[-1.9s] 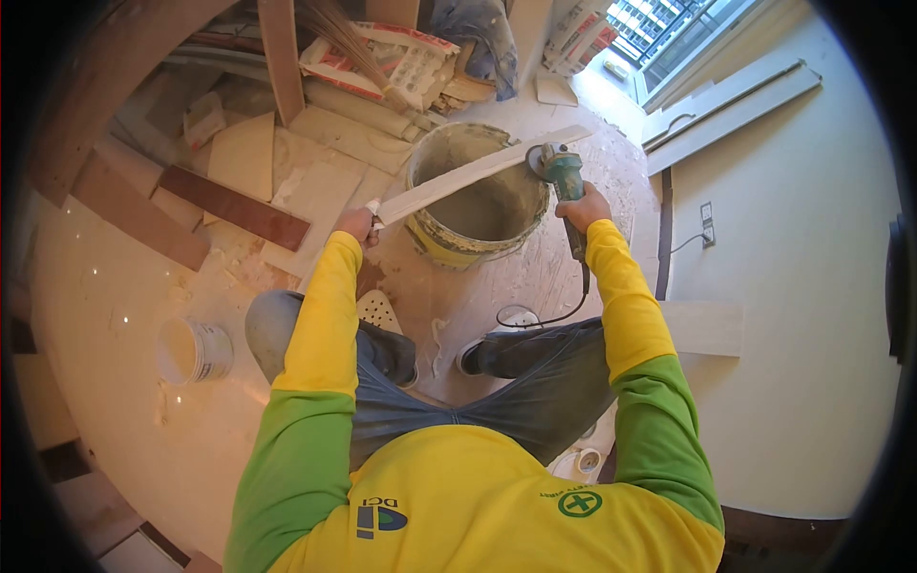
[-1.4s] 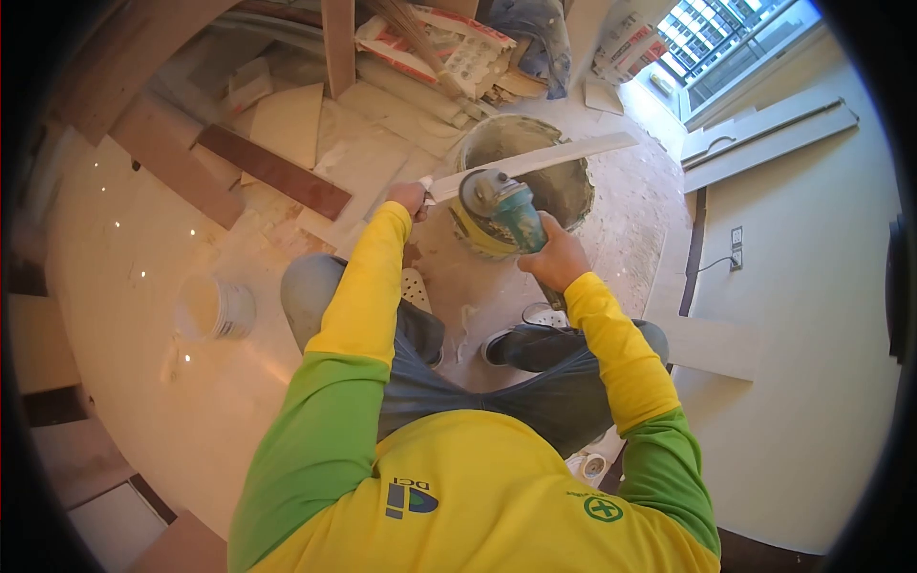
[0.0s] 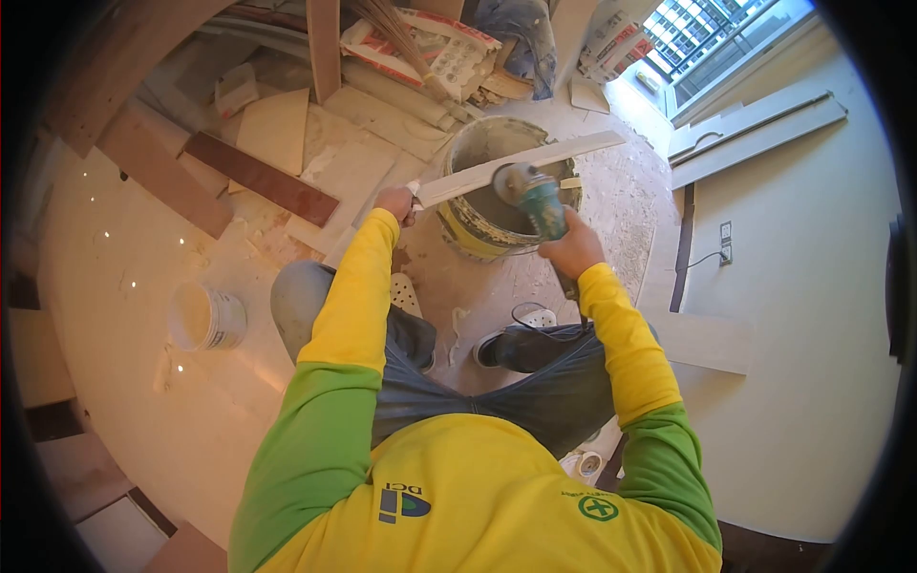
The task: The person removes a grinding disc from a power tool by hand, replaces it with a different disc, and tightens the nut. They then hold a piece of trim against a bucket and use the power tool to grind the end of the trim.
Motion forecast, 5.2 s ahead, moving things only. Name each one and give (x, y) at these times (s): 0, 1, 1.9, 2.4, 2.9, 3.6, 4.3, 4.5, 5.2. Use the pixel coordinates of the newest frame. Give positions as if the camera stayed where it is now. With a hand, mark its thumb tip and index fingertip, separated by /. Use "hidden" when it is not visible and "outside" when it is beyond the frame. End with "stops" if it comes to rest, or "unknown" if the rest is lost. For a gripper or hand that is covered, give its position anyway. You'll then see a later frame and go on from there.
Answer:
teal angle grinder: (546, 211) (571, 195) (533, 212) (622, 189) (520, 208) (585, 185) (642, 182) (628, 185) (544, 196)
right hand: (541, 242)/(559, 206) (566, 220)/(585, 193) (543, 241)/(554, 203) (612, 203)/(626, 187) (527, 240)/(539, 199) (580, 206)/(596, 179) (630, 185)/(639, 180) (620, 196)/(631, 183) (549, 224)/(560, 188)

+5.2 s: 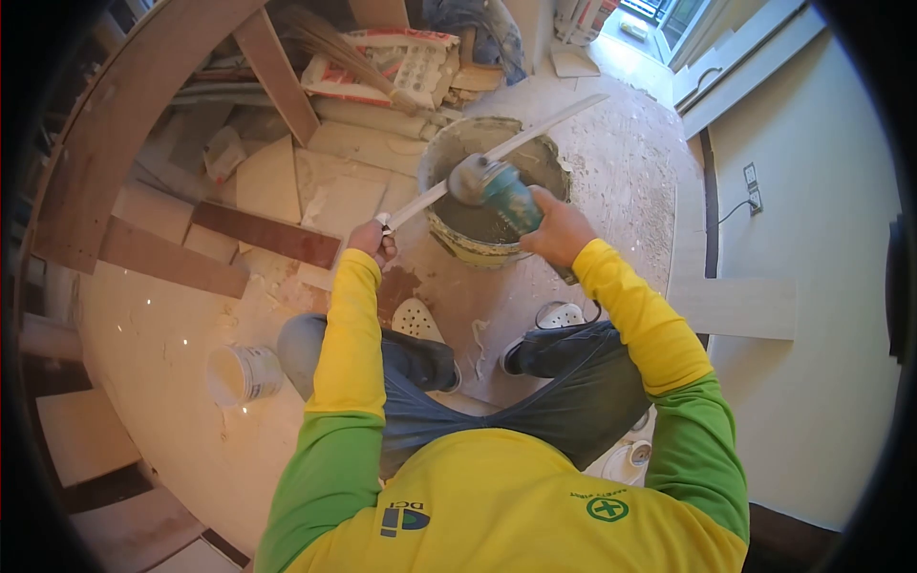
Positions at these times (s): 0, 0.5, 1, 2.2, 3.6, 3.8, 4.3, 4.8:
teal angle grinder: (513, 202) (577, 159) (636, 123) (665, 144) (695, 200) (690, 196) (665, 170) (658, 149)
long white trim strip: (496, 153) (497, 153) (503, 151) (499, 151) (472, 143) (462, 148) (487, 137) (495, 133)
left hand: (385, 207)/(387, 216) (384, 212)/(386, 220) (383, 213)/(388, 219) (381, 213)/(387, 219) (361, 214)/(368, 213) (352, 214)/(351, 217) (485, 126)/(481, 121) (498, 118)/(495, 114)
right hand: (524, 232)/(531, 187) (580, 186)/(590, 154) (629, 133)/(642, 120) (653, 140)/(661, 147) (686, 200)/(685, 197) (683, 193)/(681, 187) (661, 167)/(656, 163) (653, 144)/(651, 146)

